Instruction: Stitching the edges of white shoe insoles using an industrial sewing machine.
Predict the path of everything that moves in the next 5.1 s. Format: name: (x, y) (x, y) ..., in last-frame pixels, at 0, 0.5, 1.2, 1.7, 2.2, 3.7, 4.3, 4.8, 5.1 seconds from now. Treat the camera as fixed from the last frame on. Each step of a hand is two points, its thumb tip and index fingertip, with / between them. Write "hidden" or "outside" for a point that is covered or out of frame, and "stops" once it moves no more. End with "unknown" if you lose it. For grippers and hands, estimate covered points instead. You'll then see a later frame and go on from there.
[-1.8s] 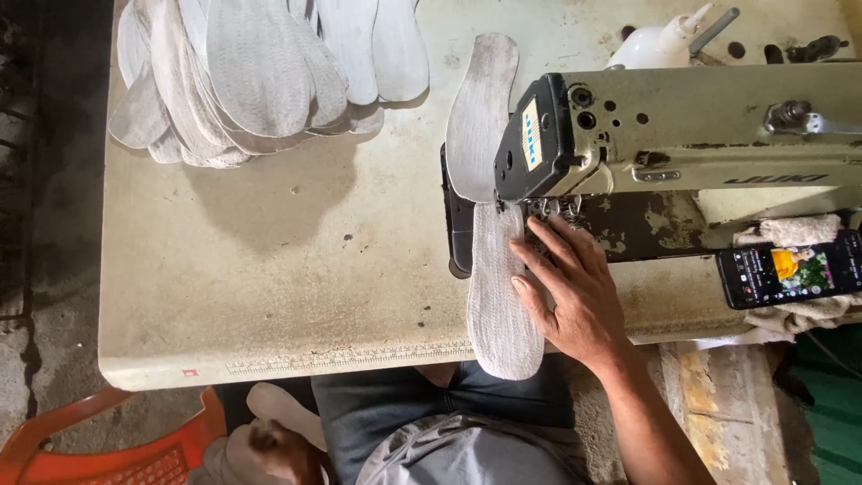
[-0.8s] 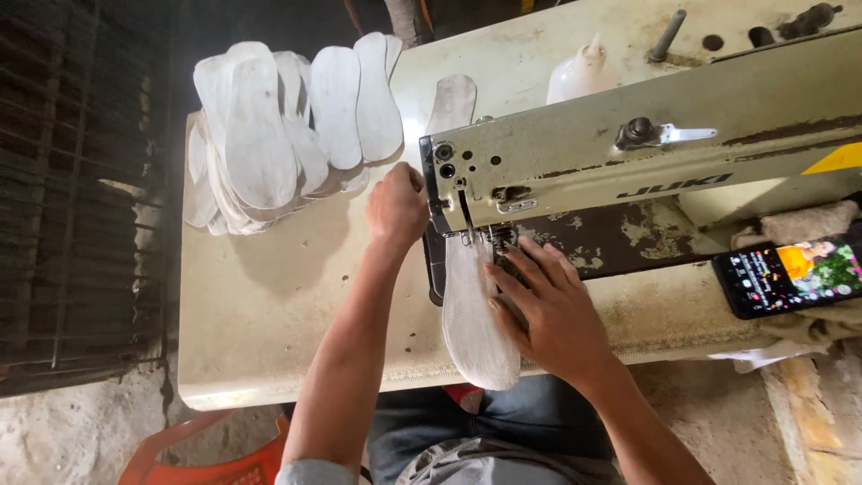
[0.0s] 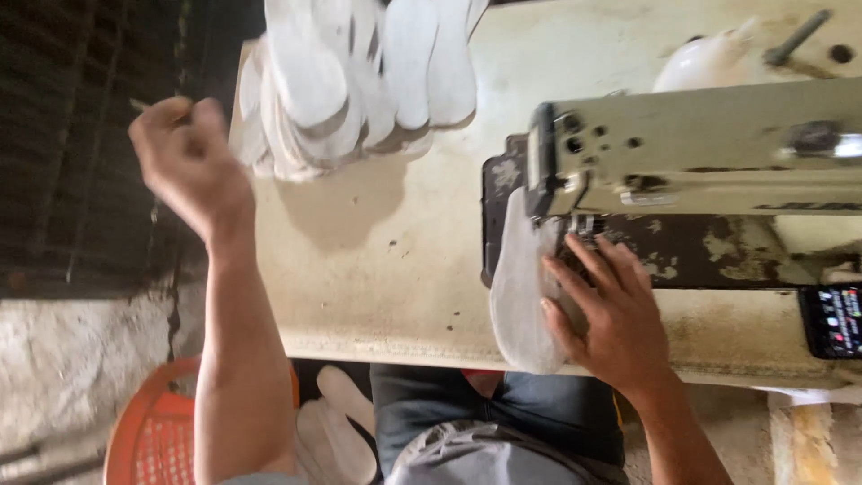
white shoe insole: (525, 279) (471, 269) (488, 257) (499, 250) (516, 248) (541, 225) (542, 219) stops
white shoe insole: hidden hidden hidden (322, 403) (233, 354) (477, 355) (493, 371) (507, 372) (516, 366)
left hand: (203, 114)/(201, 121) (280, 410)/(281, 408) (354, 390)/(330, 405) (305, 397)/(299, 400) (316, 401)/(267, 393) (456, 376)/(460, 359) (474, 375)/(480, 364) (487, 368)/(497, 363) (497, 362)/(507, 353)
right hand: (546, 303)/(547, 258) (503, 289)/(508, 259) (512, 293)/(514, 254) (519, 293)/(522, 252) (552, 294)/(539, 256) (559, 301)/(553, 257) stops

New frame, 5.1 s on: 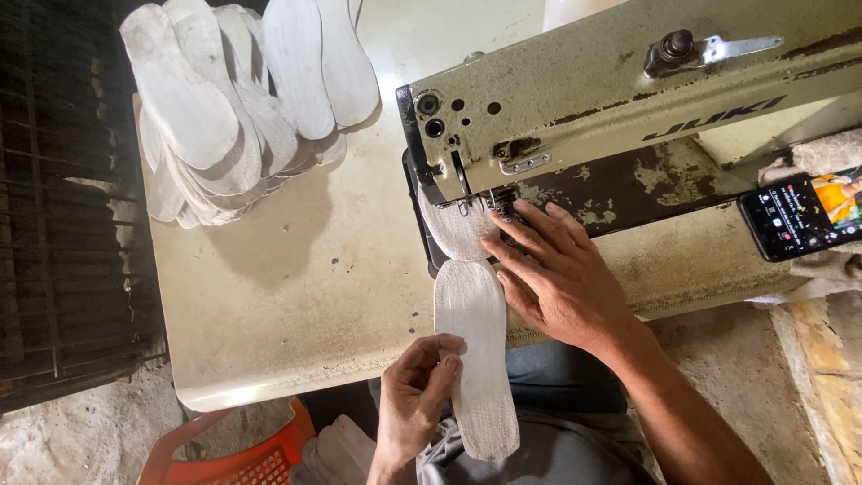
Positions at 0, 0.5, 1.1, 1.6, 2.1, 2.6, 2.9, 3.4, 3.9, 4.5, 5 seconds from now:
white shoe insole: (451, 202) (454, 205) (454, 207) (444, 195) (444, 195) (444, 195) (440, 125) (435, 114) (427, 104) (413, 86) (404, 76)
white shoe insole: (475, 358) (482, 350) (491, 337) (491, 329) (494, 307) (488, 291) (489, 287) (488, 284) (490, 281) (487, 280) (484, 277)
left hand: (455, 359)/(464, 347) (459, 348)/(468, 338) (464, 338)/(469, 317) (465, 339)/(473, 320) (389, 266)/(388, 253) (411, 176)/(410, 165) (418, 166)/(402, 139) (407, 161)/(398, 158) (415, 143)/(410, 140) (414, 134)/(406, 123) (411, 127)/(401, 114)
right hand: (499, 277)/(486, 237) (513, 272)/(486, 238) (509, 289)/(483, 259) (494, 325)/(481, 272) (515, 286)/(486, 276) (511, 281)/(479, 262) (511, 278)/(481, 254) (516, 285)/(485, 246) (516, 292)/(487, 241) stops

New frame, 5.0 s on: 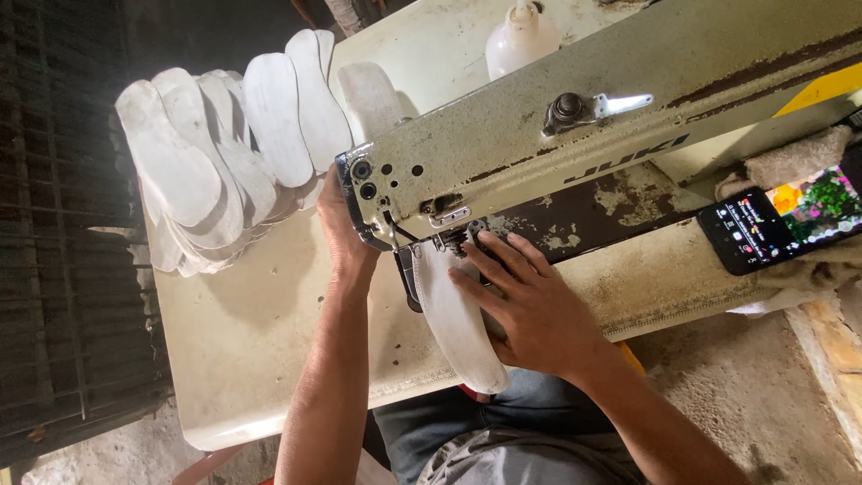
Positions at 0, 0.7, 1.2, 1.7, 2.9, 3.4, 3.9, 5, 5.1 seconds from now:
white shoe insole: (374, 124) (302, 59) (253, 130) stops
white shoe insole: (455, 317) (449, 313) (430, 302) (394, 318) (412, 296) (423, 294) (425, 290) (421, 275) (421, 274)
white shoe insole: hidden hidden hidden outside outside (348, 411) (397, 428) (418, 431) (421, 431)
left hand: (378, 175)/(368, 164) (288, 113)/(286, 117) (76, 355)/(41, 354) outside outside (329, 419)/(309, 400) (378, 426)/(376, 405) (407, 426)/(406, 412) (409, 427)/(409, 412)
right hand: (484, 327)/(451, 279) (483, 332)/(448, 288) (466, 328)/(427, 284) (407, 363)/(405, 314) (463, 330)/(412, 298) (483, 331)/(426, 291) (482, 330)/(431, 290) (475, 325)/(431, 294) (475, 324)/(432, 291)

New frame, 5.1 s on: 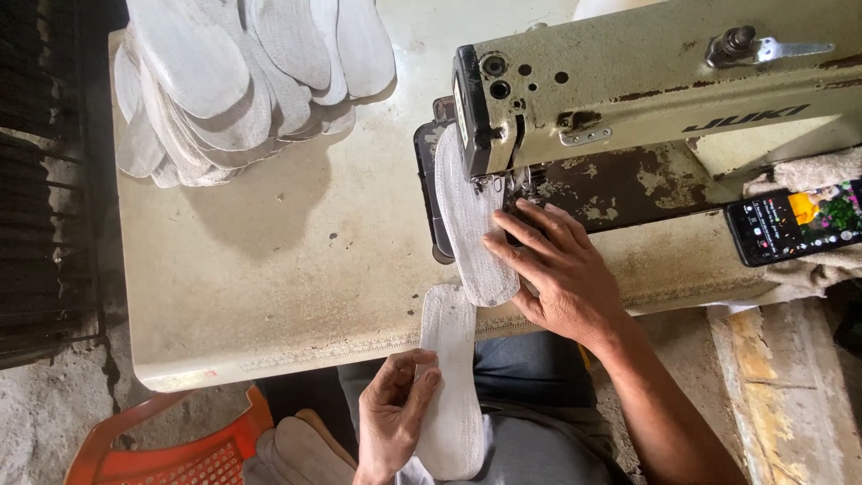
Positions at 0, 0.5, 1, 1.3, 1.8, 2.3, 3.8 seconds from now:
white shoe insole: (474, 217) (474, 210) (474, 202) (473, 195) (471, 189) (472, 184) (438, 165)
white shoe insole: (448, 381) (458, 378) (459, 373) (466, 370) (477, 363) (487, 358) (496, 333)
left hand: (435, 376)/(436, 361) (444, 370)/(445, 358) (444, 365)/(447, 353) (450, 361)/(453, 350) (460, 349)/(464, 337) (457, 330)/(460, 311) (460, 374)/(471, 346)
right hand: (519, 277)/(488, 235) (512, 276)/(489, 233) (510, 272)/(489, 234) (509, 270)/(488, 234) (514, 264)/(489, 235) (508, 277)/(489, 241) (516, 265)/(474, 259)

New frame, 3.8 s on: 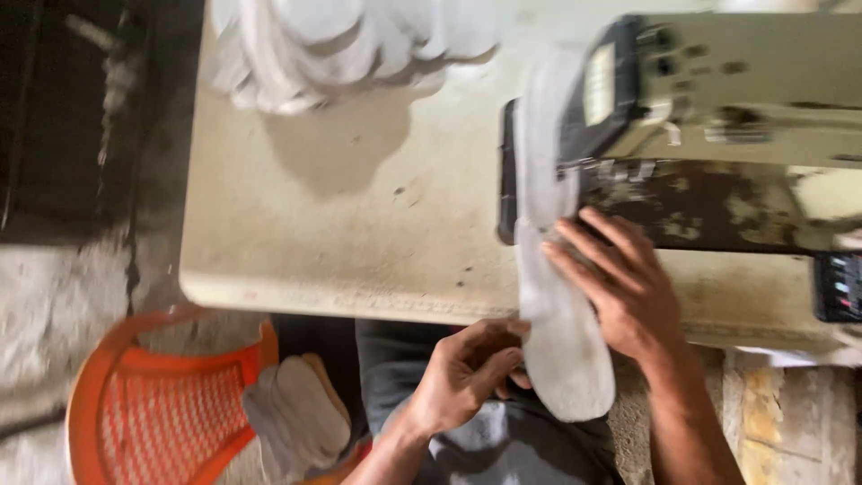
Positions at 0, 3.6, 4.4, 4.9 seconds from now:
white shoe insole: (545, 135) (638, 50) (638, 50) (604, 36)
white shoe insole: (560, 323) (580, 272) (576, 260) (585, 252)
left hand: (515, 355)/(528, 331) (297, 364)/(261, 366) (447, 219)/(448, 202) (549, 68)/(532, 67)
right hand: (594, 260)/(554, 243) (605, 259)/(600, 210) (608, 276)/(593, 232) (580, 309)/(599, 233)

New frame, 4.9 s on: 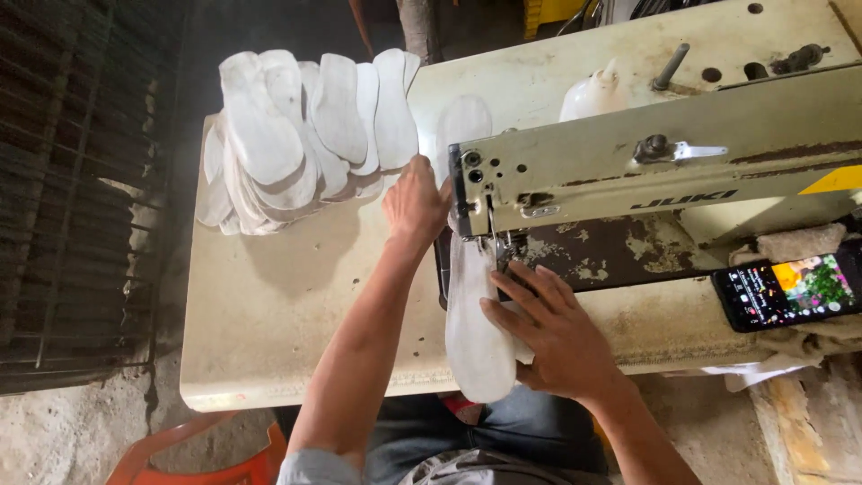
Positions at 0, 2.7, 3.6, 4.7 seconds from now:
white shoe insole: (458, 155) (308, 99) stops
white shoe insole: (478, 317) (458, 262) (475, 236) (483, 186)
off-white shoe insole: hidden (199, 391) (457, 403) (493, 351)
left hand: (439, 176)/(429, 177) (209, 431)/(238, 419) (432, 405)/(437, 396) (471, 332)/(477, 323)
right hand: (487, 365)/(482, 300) (493, 321)/(477, 300) (504, 314)/(499, 287) (517, 325)/(505, 287)

